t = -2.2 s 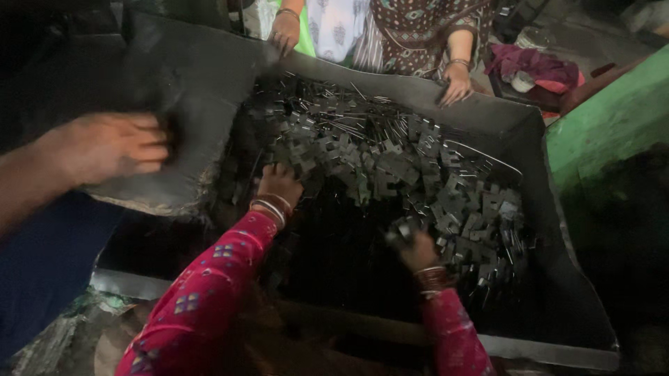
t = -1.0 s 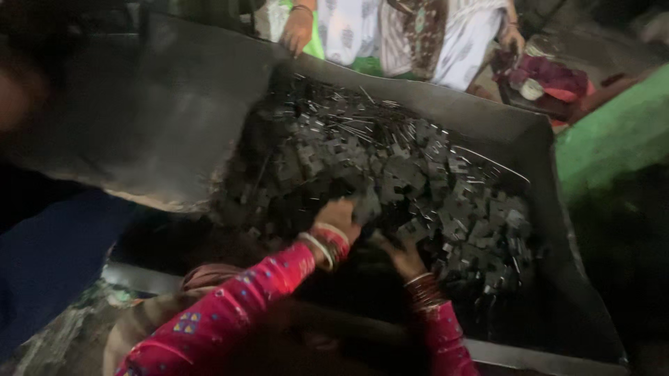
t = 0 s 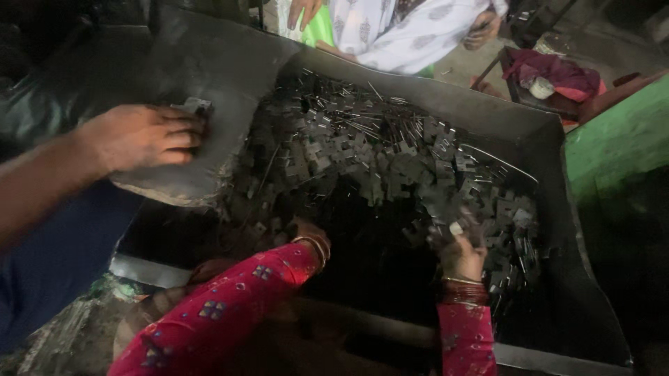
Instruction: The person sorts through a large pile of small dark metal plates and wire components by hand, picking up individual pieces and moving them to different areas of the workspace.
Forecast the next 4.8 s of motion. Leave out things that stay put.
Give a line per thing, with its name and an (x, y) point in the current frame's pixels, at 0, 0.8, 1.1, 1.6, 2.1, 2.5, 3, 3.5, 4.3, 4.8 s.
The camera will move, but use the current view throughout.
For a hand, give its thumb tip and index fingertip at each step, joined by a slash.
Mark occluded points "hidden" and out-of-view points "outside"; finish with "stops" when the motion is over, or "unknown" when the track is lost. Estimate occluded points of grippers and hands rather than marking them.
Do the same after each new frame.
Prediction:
dark metal hinge plate: hidden (363, 198) (360, 178) (357, 183) (276, 149) (165, 102) (165, 102) hidden hidden hidden
dark metal hinge plate: hidden hidden hidden hidden hidden hidden hidden (363, 185) (322, 122) (246, 123)
left hand: (312, 259)/(311, 254) (360, 187)/(347, 164) (349, 170)/(353, 168) (353, 204)/(351, 203) (216, 97)/(189, 73) (328, 255)/(331, 248) (346, 224)/(345, 207) (357, 184)/(357, 170) (301, 128)/(307, 117) (210, 108)/(185, 89)
right hand: (458, 233)/(464, 221) (398, 234)/(408, 231) (452, 233)/(443, 231) (392, 232)/(391, 228) (406, 238)/(414, 223) (487, 222)/(467, 213) (385, 245)/(393, 240) (473, 229)/(475, 243) (447, 245)/(459, 232) (434, 243)/(438, 234)

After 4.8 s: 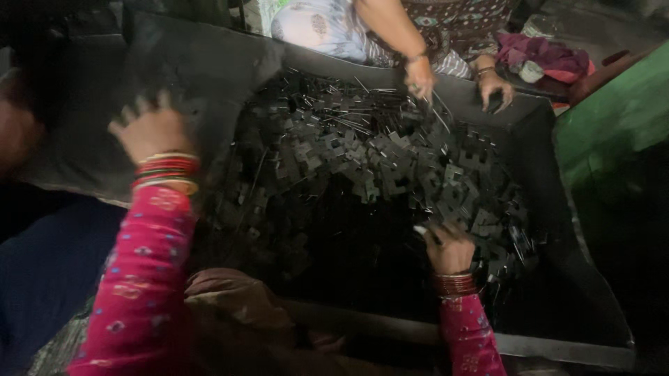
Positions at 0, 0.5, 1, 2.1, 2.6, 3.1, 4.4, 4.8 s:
dark metal hinge plate: (229, 123) (155, 128) (155, 128) (155, 128) (155, 128) hidden hidden hidden
dark metal hinge plate: hidden hidden hidden (358, 185) (300, 127) hidden hidden hidden
left hand: (190, 110)/(162, 91) (281, 193)/(279, 191) (301, 183)/(305, 174) (359, 184)/(350, 167) (302, 157)/(300, 159) (154, 89)/(122, 65) (354, 232)/(355, 227) (319, 131)/(354, 164)
right hand: (427, 233)/(430, 224) (461, 225)/(467, 224) (427, 229)/(429, 234) (425, 227)/(411, 223) (359, 208)/(368, 186) (364, 209)/(360, 194) (387, 222)/(393, 215) (441, 199)/(453, 203)

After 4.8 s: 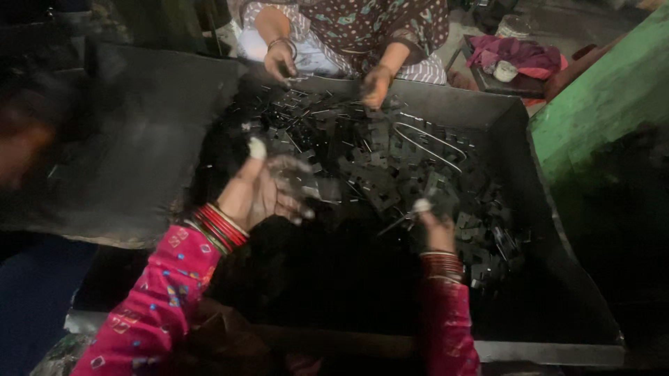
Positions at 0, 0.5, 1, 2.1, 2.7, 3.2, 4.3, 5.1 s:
dark metal hinge plate: hidden (338, 226) (241, 152) (125, 165) (125, 165) (125, 165) hidden hidden
dark metal hinge plate: hidden hidden hidden hidden (322, 225) (340, 220) hidden (139, 158)
left hand: (274, 152)/(313, 182) (336, 244)/(335, 230) (256, 173)/(253, 177) (339, 221)/(338, 213) (320, 224)/(316, 212) (339, 236)/(334, 219) (209, 144)/(190, 118) (345, 228)/(344, 225)
right hand: (420, 207)/(434, 210) (356, 226)/(347, 220) (416, 222)/(433, 222) (365, 234)/(372, 227) (383, 224)/(395, 223) (373, 222)/(365, 230) (415, 224)/(421, 213) (366, 238)/(376, 232)

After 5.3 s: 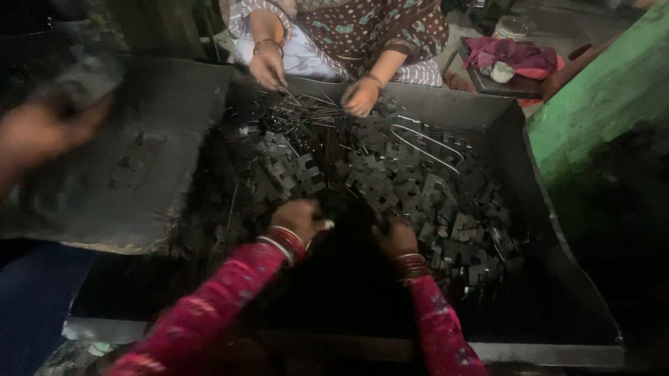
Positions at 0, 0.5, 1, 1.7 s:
left hand: (330, 226)/(313, 219) (310, 205)/(307, 208) (315, 245)/(299, 221) (330, 225)/(326, 222)
right hand: (373, 233)/(385, 227) (394, 217)/(392, 229) (380, 230)/(389, 229) (366, 227)/(355, 227)

